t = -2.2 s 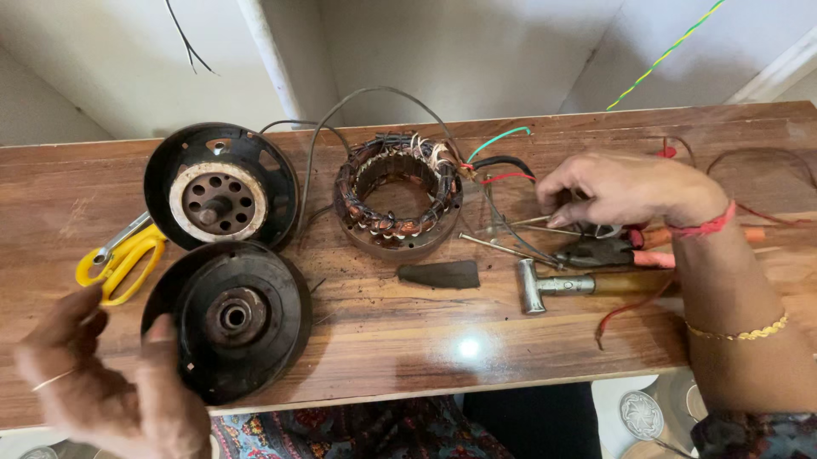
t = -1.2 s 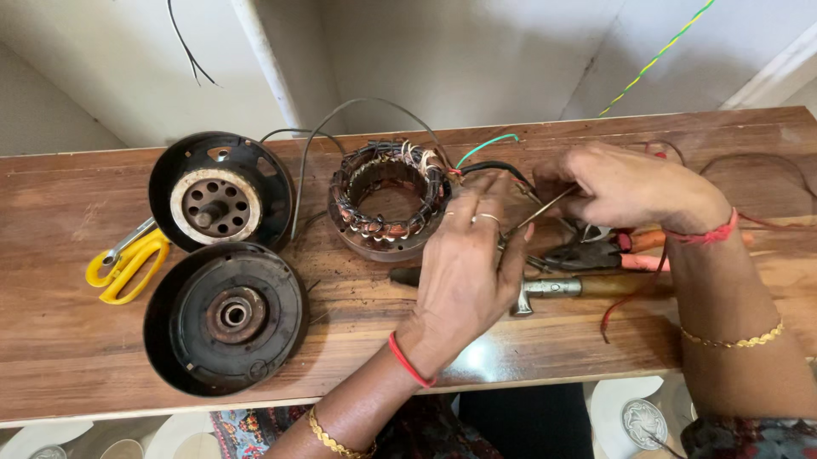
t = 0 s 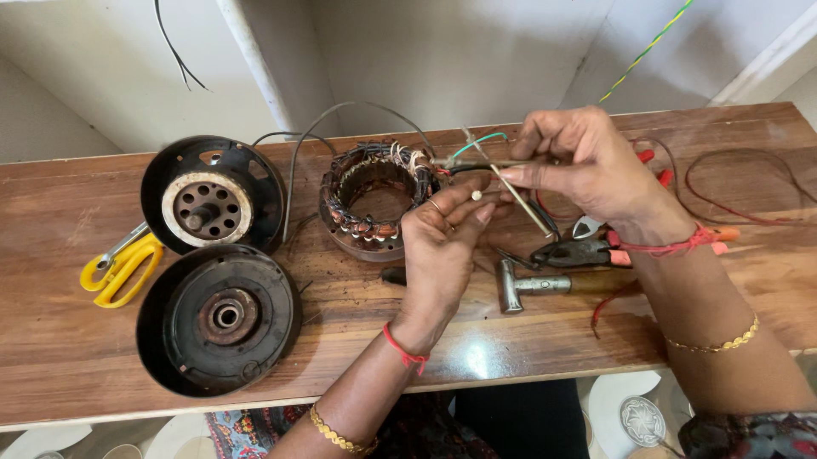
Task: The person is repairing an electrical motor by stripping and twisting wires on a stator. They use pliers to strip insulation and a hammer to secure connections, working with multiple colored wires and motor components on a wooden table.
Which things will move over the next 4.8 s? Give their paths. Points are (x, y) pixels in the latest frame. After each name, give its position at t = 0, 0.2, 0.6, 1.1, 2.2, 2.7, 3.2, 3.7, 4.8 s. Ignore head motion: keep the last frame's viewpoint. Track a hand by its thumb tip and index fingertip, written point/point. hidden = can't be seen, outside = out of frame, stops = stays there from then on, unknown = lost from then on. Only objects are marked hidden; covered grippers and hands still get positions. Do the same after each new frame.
bunch of long metal bolts: (504, 182) (502, 181) (493, 191) (480, 209) (495, 192) (449, 205) (217, 240) (262, 278) hidden
single long metal bolt: (472, 243) (472, 243) (472, 243) (472, 243) (472, 243) (472, 243) (472, 243) (473, 240) (288, 242)
left hand: (488, 208)/(489, 177) (488, 198)/(494, 191) (462, 167)/(478, 173) (439, 192)/(454, 187) (469, 165)/(501, 165) (387, 156)/(428, 166) (233, 249)/(245, 244) (274, 254)/(241, 235) (304, 285)/(287, 248)
right hand: (509, 174)/(519, 168) (512, 176)/(526, 165) (505, 189)/(519, 173) (497, 191)/(511, 186) (517, 159)/(544, 168) (488, 202)/(511, 192) (493, 176)/(517, 172) (494, 248)/(497, 232) (503, 167)/(508, 173)

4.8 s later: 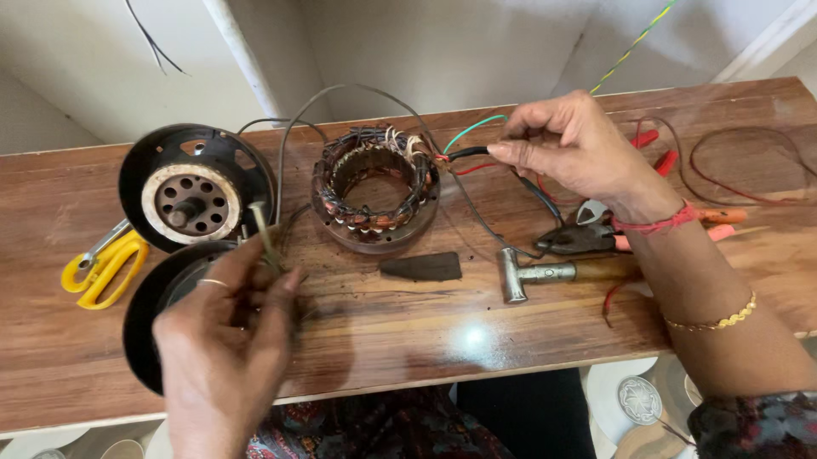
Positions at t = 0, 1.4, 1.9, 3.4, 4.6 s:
single long metal bolt: (266, 237) (233, 332) stops
motor stator with copper windings and colored leads: (375, 190) (413, 192) (437, 193) stops
long dark gray wire: (354, 85) (354, 85) (354, 85) outside (489, 92)
left hand: (285, 282)/(265, 243) (449, 258)/(425, 203) (407, 290)/(363, 230) (393, 29)/(417, 7) (488, 75)/(474, 56)
right hand: (494, 150)/(499, 157) (539, 133)/(526, 97) (549, 92)/(549, 59) (498, 102)/(492, 79) (516, 123)/(509, 112)

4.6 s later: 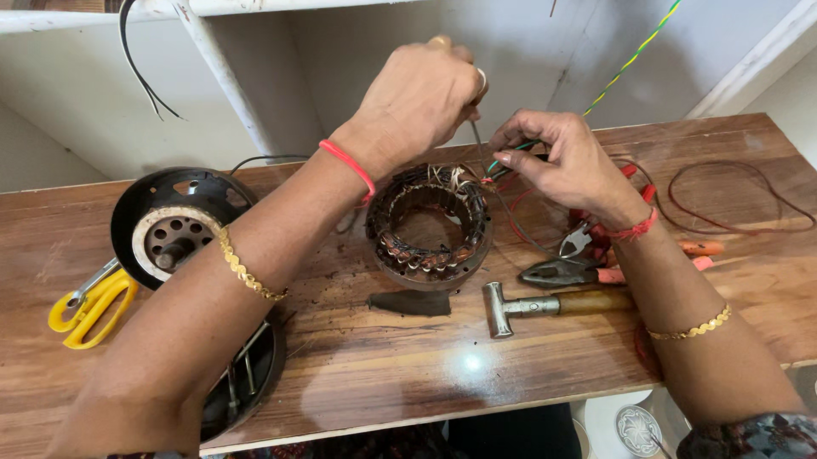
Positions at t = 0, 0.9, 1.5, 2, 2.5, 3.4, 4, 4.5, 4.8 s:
long dark gray wire: (476, 133) (484, 166) (457, 153) (444, 156) (430, 150) (454, 160) (458, 165) (429, 158) (398, 126)
left hand: (476, 116)/(463, 99) (470, 145)/(453, 144) (423, 117)/(401, 114) (389, 114)/(370, 110) (366, 112)/(349, 109) (424, 138)/(408, 138) (407, 152)/(406, 144) (331, 166)/(362, 135) (307, 80)/(307, 68)
right hand: (504, 160)/(497, 150) (525, 211)/(518, 191) (591, 221)/(565, 201) (588, 184)/(579, 177) (585, 149)/(583, 146) (530, 168)/(535, 161) (567, 191)/(573, 190) (596, 180)/(596, 178) (588, 187)/(585, 174)

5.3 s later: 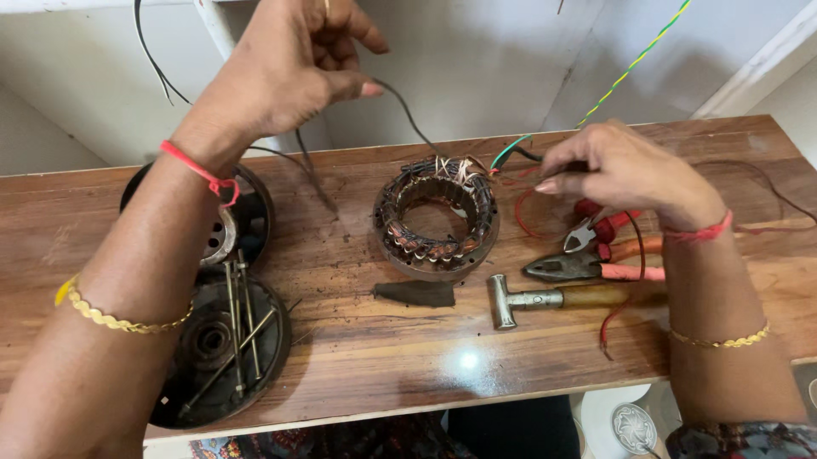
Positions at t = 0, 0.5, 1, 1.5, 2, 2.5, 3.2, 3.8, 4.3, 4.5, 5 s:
long dark gray wire: (415, 125) (436, 130) (464, 153) (437, 125) (460, 123) (534, 172) (491, 172) (541, 178) (598, 160) (611, 126) (578, 123)
left hand: (376, 91)/(376, 55) (370, 128)/(379, 115) (400, 150)/(423, 135) (355, 124)/(354, 114) (380, 92)/(383, 88) (394, 146)/(395, 138) (445, 139)/(444, 135) (388, 154)/(409, 141) (430, 134)/(421, 134) (449, 116)/(440, 93) (542, 179)/(524, 166)
right hand: (545, 193)/(546, 182) (636, 178)/(614, 163) (546, 204)/(542, 190) (646, 159)/(635, 153) (532, 189)/(529, 175) (628, 147)/(623, 139) (517, 210)/(523, 192) (582, 184)/(584, 178) (659, 143)/(661, 145) (651, 96)/(660, 106) (631, 75)/(616, 83)

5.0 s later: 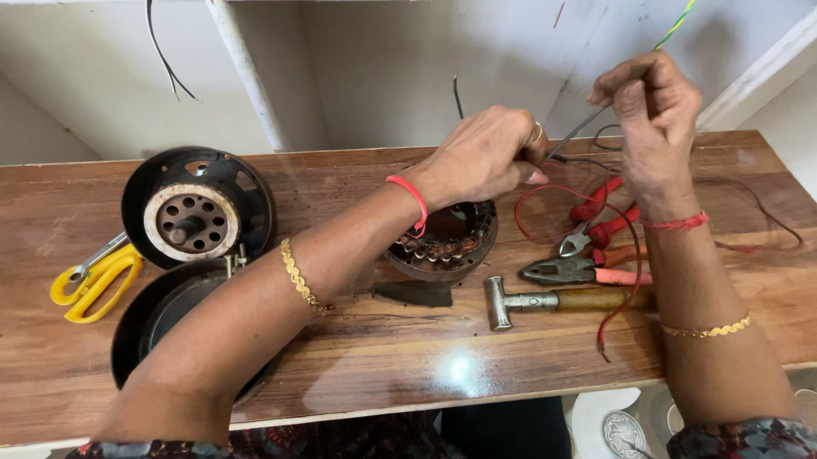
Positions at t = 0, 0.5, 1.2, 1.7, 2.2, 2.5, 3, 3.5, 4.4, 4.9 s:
motor stator with copper windings and colored leads: (438, 227) (438, 227) (449, 215) (417, 210) (378, 202) (368, 192) stops
long dark gray wire: (577, 129) (534, 82) (615, 104) (636, 105) (593, 142) (595, 156) (535, 129) (458, 148) stops
left hand: (541, 182)/(524, 169) (523, 135)/(513, 134) (495, 272)/(463, 138) (423, 270)/(446, 165) (342, 259)/(428, 174) (395, 320)/(409, 219) (463, 238)/(459, 230) (462, 237)/(466, 223) (460, 238)/(459, 226) (467, 246)/(459, 227)
right hand: (630, 83)/(615, 91) (533, 162)/(550, 146) (598, 125)/(599, 146) (636, 101)/(614, 139) (593, 145)/(597, 181) (584, 178)/(581, 194) (526, 181)/(522, 123) (460, 220)/(453, 191) (470, 208)/(469, 210) (472, 210)/(458, 197)

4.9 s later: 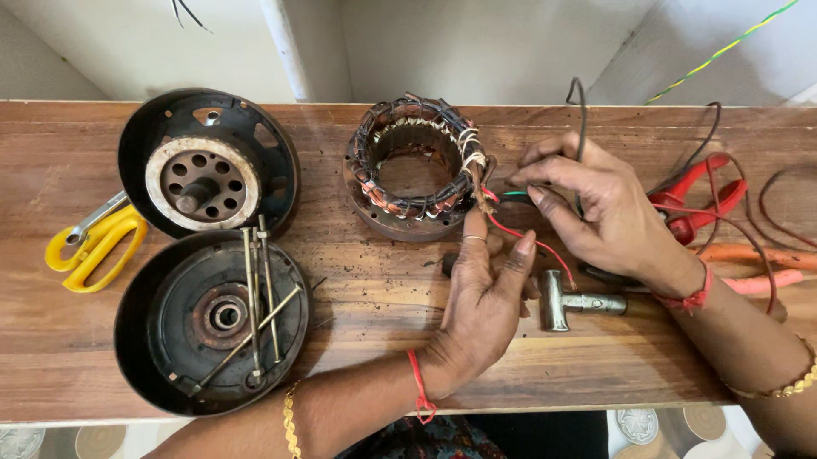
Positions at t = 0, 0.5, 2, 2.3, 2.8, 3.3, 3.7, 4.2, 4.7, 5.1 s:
left hand: (529, 242)/(514, 215) (533, 248)/(520, 219) (523, 241)/(518, 233) (532, 245)/(522, 236) (524, 243)/(529, 241) (538, 252)/(535, 255) (556, 260)/(558, 270) (529, 247)/(539, 244) (535, 247)/(541, 253) (534, 246)/(543, 258)
right hand: (536, 198)/(521, 180) (520, 227)/(518, 194) (538, 204)/(533, 181) (547, 208)/(535, 188) (557, 227)/(549, 198) (612, 213)/(614, 159) (488, 232)/(510, 212) (494, 211)/(503, 200) (510, 191)/(514, 190) (499, 212)/(500, 193)

